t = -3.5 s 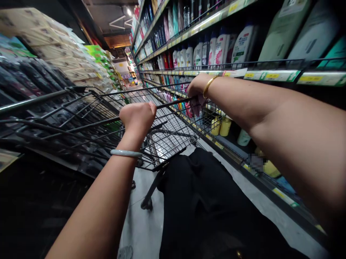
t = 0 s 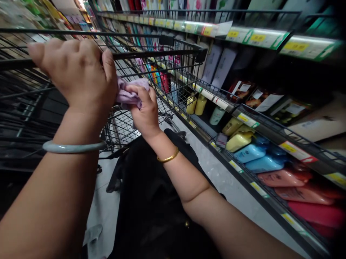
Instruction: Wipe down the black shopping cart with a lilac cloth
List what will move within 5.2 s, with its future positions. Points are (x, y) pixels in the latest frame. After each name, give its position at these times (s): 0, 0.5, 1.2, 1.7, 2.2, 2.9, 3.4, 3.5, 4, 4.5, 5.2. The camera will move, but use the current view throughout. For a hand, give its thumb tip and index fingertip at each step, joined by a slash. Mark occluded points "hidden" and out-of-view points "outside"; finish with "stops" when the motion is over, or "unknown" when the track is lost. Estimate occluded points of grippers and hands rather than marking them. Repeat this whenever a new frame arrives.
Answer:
black shopping cart: (111, 97) (105, 92) (96, 84) (103, 73) (122, 73) (103, 71) (103, 66) (107, 61) (124, 57) (116, 55) (108, 61)
lilac cloth: (130, 93) (137, 86) (167, 74) (193, 72) (207, 82) (167, 88) (174, 92) (171, 93) (181, 97) (169, 90) (169, 93)
right hand: (136, 101)/(128, 91) (146, 97)/(142, 86) (175, 87)/(174, 75) (189, 85)/(192, 73) (201, 88)/(208, 81) (173, 96)/(172, 88) (173, 99)/(172, 91) (173, 100)/(174, 91) (180, 96)/(184, 92) (169, 96)/(174, 89) (167, 99)/(172, 91)

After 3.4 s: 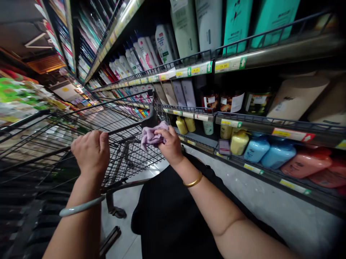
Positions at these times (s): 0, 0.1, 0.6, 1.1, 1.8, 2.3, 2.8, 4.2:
black shopping cart: (89, 147) (91, 142) (101, 137) (94, 140) (88, 147) (71, 162) (64, 159) (66, 155)
lilac cloth: (152, 135) (150, 137) (160, 135) (148, 136) (149, 138) (142, 142) (146, 142) (148, 144)
left hand: (105, 135)/(101, 144) (102, 133)/(98, 144) (142, 122)/(138, 128) (133, 130)/(127, 138) (126, 137)/(120, 146) (122, 144)/(119, 154) (117, 150)/(115, 161) (118, 151)/(117, 161)
right hand: (154, 141)/(150, 136) (154, 142)/(151, 135) (159, 135)/(161, 130) (150, 139)/(151, 133) (149, 143)/(150, 136) (143, 147)/(144, 139) (147, 144)/(150, 137) (146, 144)/(146, 138)

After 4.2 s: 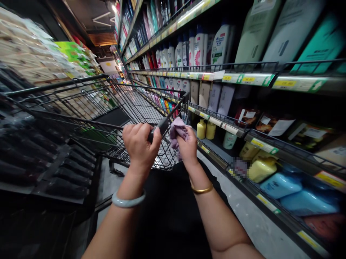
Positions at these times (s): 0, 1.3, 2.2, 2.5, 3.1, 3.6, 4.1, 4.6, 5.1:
black shopping cart: (122, 115) (123, 115) (124, 115) (126, 114) (126, 114) (126, 114) (122, 115) (124, 114) (129, 115)
lilac cloth: (178, 132) (179, 131) (179, 130) (175, 131) (178, 129) (168, 129) (162, 129) (168, 139) (172, 139)
left hand: (157, 128)/(152, 137) (157, 129)/(153, 136) (154, 130)/(149, 139) (152, 130)/(147, 140) (147, 131)/(143, 143) (145, 132)/(142, 142) (145, 132)/(141, 143) (145, 131)/(141, 141) (139, 131)/(135, 142)
right hand: (176, 132)/(178, 127) (177, 132)/(181, 126) (177, 130)/(182, 125) (173, 131)/(176, 126) (176, 130)/(180, 125) (169, 133)/(171, 125) (166, 136)/(164, 130) (169, 141)/(167, 141) (173, 138)/(171, 135)

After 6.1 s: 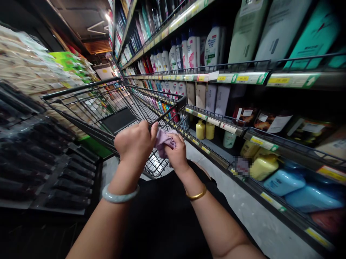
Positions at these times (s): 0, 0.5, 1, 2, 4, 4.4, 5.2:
black shopping cart: (130, 121) (123, 122) (122, 121) (129, 117) (117, 122) (115, 122) (117, 119)
lilac cloth: (164, 142) (159, 140) (146, 132) (146, 132) (164, 128) (163, 129) (161, 126)
left hand: (157, 124)/(146, 135) (143, 128)/(134, 139) (131, 131)/(125, 139) (117, 126)/(112, 139) (114, 126)/(115, 139) (107, 131)/(108, 144) (138, 121)/(137, 130)
right hand: (166, 143)/(165, 136) (160, 142)/(160, 135) (147, 132)/(146, 126) (151, 132)/(150, 126) (165, 123)/(165, 120) (161, 123)/(163, 120) (162, 125)/(160, 122)

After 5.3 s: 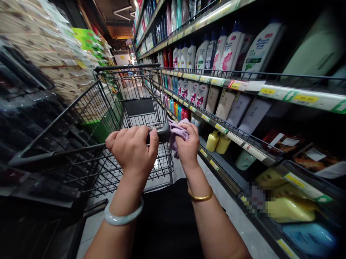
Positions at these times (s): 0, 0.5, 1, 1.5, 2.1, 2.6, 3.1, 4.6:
lilac cloth: (177, 135) (174, 134) (173, 139) (175, 133) (175, 129) (175, 133) (176, 140) (173, 127)
left hand: (154, 129)/(150, 139) (146, 134)/(144, 145) (139, 140)/(137, 155) (137, 144)/(135, 159) (134, 149)/(134, 162) (132, 152)/(133, 164) (131, 154)/(132, 165) (130, 155)/(133, 164)

